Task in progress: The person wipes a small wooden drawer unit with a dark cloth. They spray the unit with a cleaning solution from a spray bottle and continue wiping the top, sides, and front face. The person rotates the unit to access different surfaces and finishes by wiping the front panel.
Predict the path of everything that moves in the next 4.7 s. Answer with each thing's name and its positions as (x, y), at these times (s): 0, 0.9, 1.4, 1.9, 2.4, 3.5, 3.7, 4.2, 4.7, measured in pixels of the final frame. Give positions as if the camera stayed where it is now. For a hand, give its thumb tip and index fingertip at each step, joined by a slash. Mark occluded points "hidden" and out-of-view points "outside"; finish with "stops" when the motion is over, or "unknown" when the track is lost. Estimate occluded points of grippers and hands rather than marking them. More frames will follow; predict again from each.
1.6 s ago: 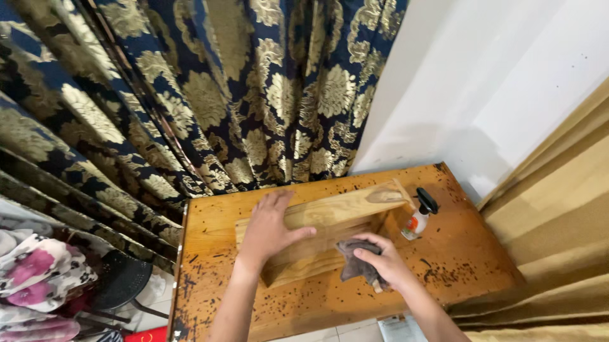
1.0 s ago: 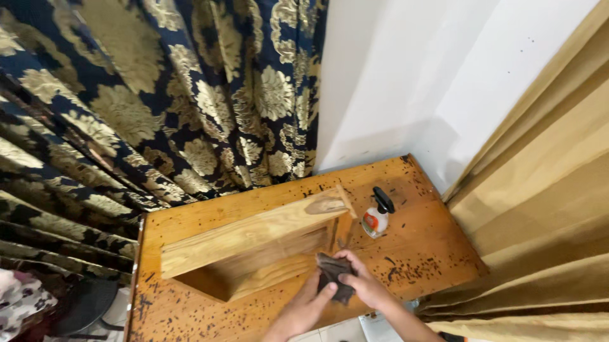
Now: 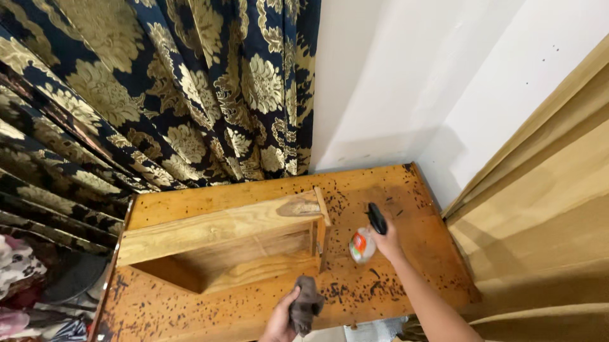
dark grey cloth: (305, 305) (310, 271) (309, 274) (311, 276) (312, 277) (315, 283) (317, 285) (311, 288) (303, 290)
spray bottle with black trigger: (366, 238) (374, 331) (362, 325) (364, 322) (359, 320) (366, 321) (366, 318) (363, 319) (361, 255)
left hand: (295, 289)/(307, 290) (310, 284)/(304, 249) (305, 296)/(303, 254) (306, 297)/(303, 254) (308, 297)/(305, 254) (311, 303)/(314, 262) (310, 304)/(315, 263) (296, 306)/(307, 261) (289, 308)/(296, 267)
right hand: (366, 225)/(372, 213) (355, 301)/(346, 288) (339, 293)/(340, 287) (339, 292)/(339, 285) (332, 290)/(333, 286) (336, 292)/(338, 286) (334, 289)/(338, 284) (340, 295)/(335, 281) (354, 238)/(361, 228)

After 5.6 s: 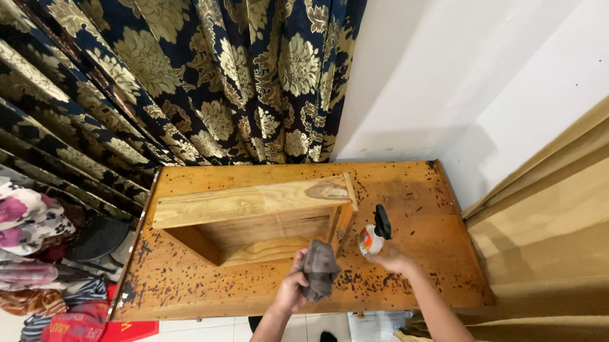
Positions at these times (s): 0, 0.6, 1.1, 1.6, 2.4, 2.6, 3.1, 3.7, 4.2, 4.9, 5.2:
dark grey cloth: (320, 269) (340, 272) (323, 264) (308, 227) (262, 204) (265, 202) (278, 201) (272, 215) (285, 197) (267, 220) (266, 205)
left hand: (304, 281)/(311, 248) (332, 280)/(329, 253) (298, 277)/(283, 268) (221, 230)/(203, 190) (237, 230)/(217, 195) stops
right hand: (366, 256)/(376, 242) (358, 258)/(332, 251) (344, 251)/(313, 247) (298, 232)/(306, 198) (260, 213)/(258, 196) (262, 210)/(261, 195) (282, 208)/(277, 198) (267, 220)/(267, 205) (286, 197)/(279, 194) (264, 218)/(259, 212) (264, 206)/(260, 200)

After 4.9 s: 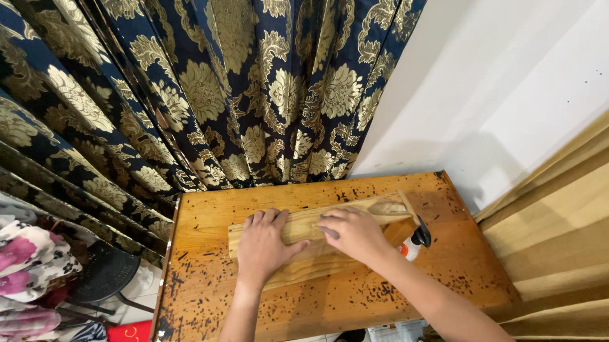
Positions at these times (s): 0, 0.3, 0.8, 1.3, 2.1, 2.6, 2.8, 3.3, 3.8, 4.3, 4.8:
dark grey cloth: (330, 232) (326, 218) (367, 219) (338, 229) (375, 224) (343, 230) (361, 216) (366, 232) (321, 219) (373, 208) (355, 219)
right hand: (327, 230)/(321, 225) (324, 219)/(319, 214) (364, 218)/(357, 212) (335, 230)/(330, 224) (371, 226)/(365, 217) (340, 231)/(335, 224) (357, 221)/(352, 212) (362, 234)/(356, 224) (323, 222)/(317, 220) (370, 212)/(364, 205) (353, 221)/(347, 217)

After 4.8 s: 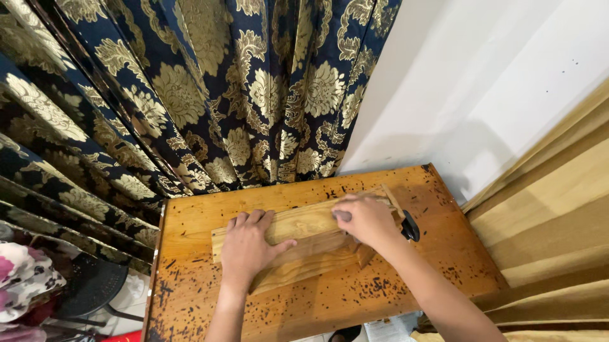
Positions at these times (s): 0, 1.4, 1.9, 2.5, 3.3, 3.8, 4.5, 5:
dark grey cloth: (343, 216) (358, 202) (379, 219) (389, 216) (357, 224) (386, 221) (383, 216) (377, 221)
left hand: (294, 243)/(269, 212) (294, 244)/(268, 214) (295, 245)/(269, 214) (297, 244)/(269, 213) (299, 245)/(269, 216) (299, 247)/(270, 216) (326, 235)/(296, 210) (354, 229)/(323, 205)
right hand: (340, 218)/(334, 214) (354, 204)/(349, 196) (375, 222)/(368, 212) (385, 218)/(380, 208) (356, 228)/(350, 220) (381, 220)/(375, 207) (379, 225)/(380, 210) (374, 225)/(369, 216)

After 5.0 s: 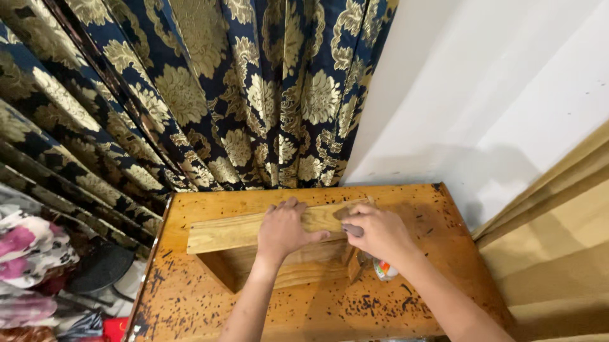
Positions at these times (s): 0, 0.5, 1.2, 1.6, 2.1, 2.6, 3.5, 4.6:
dark grey cloth: (353, 230) (346, 203) (366, 205) (349, 223) (346, 221) (362, 216) (381, 203) (382, 221)
right hand: (350, 234)/(346, 224) (340, 212)/(341, 198) (367, 209)/(357, 203) (352, 227)/(342, 221) (342, 225)/(343, 219) (354, 218)/(353, 206) (367, 202)/(363, 190) (379, 224)/(369, 213)

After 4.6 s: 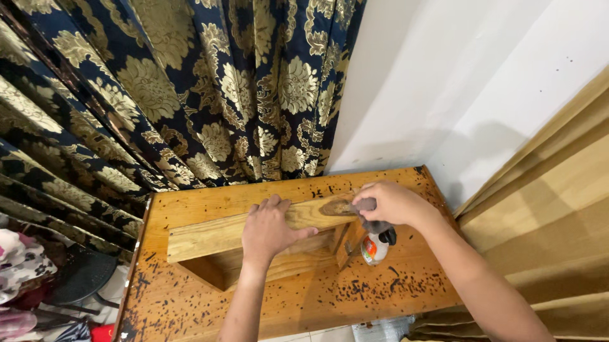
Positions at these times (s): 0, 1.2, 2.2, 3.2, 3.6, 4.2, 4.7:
dark grey cloth: (369, 213) (381, 198) (383, 199) (366, 211) (358, 213) (373, 207) (366, 178)
right hand: (367, 216)/(357, 205) (368, 198)/(364, 189) (366, 194)/(362, 185) (367, 217)/(354, 207) (363, 219)/(355, 213) (365, 211)/(355, 201) (357, 181)/(349, 174)

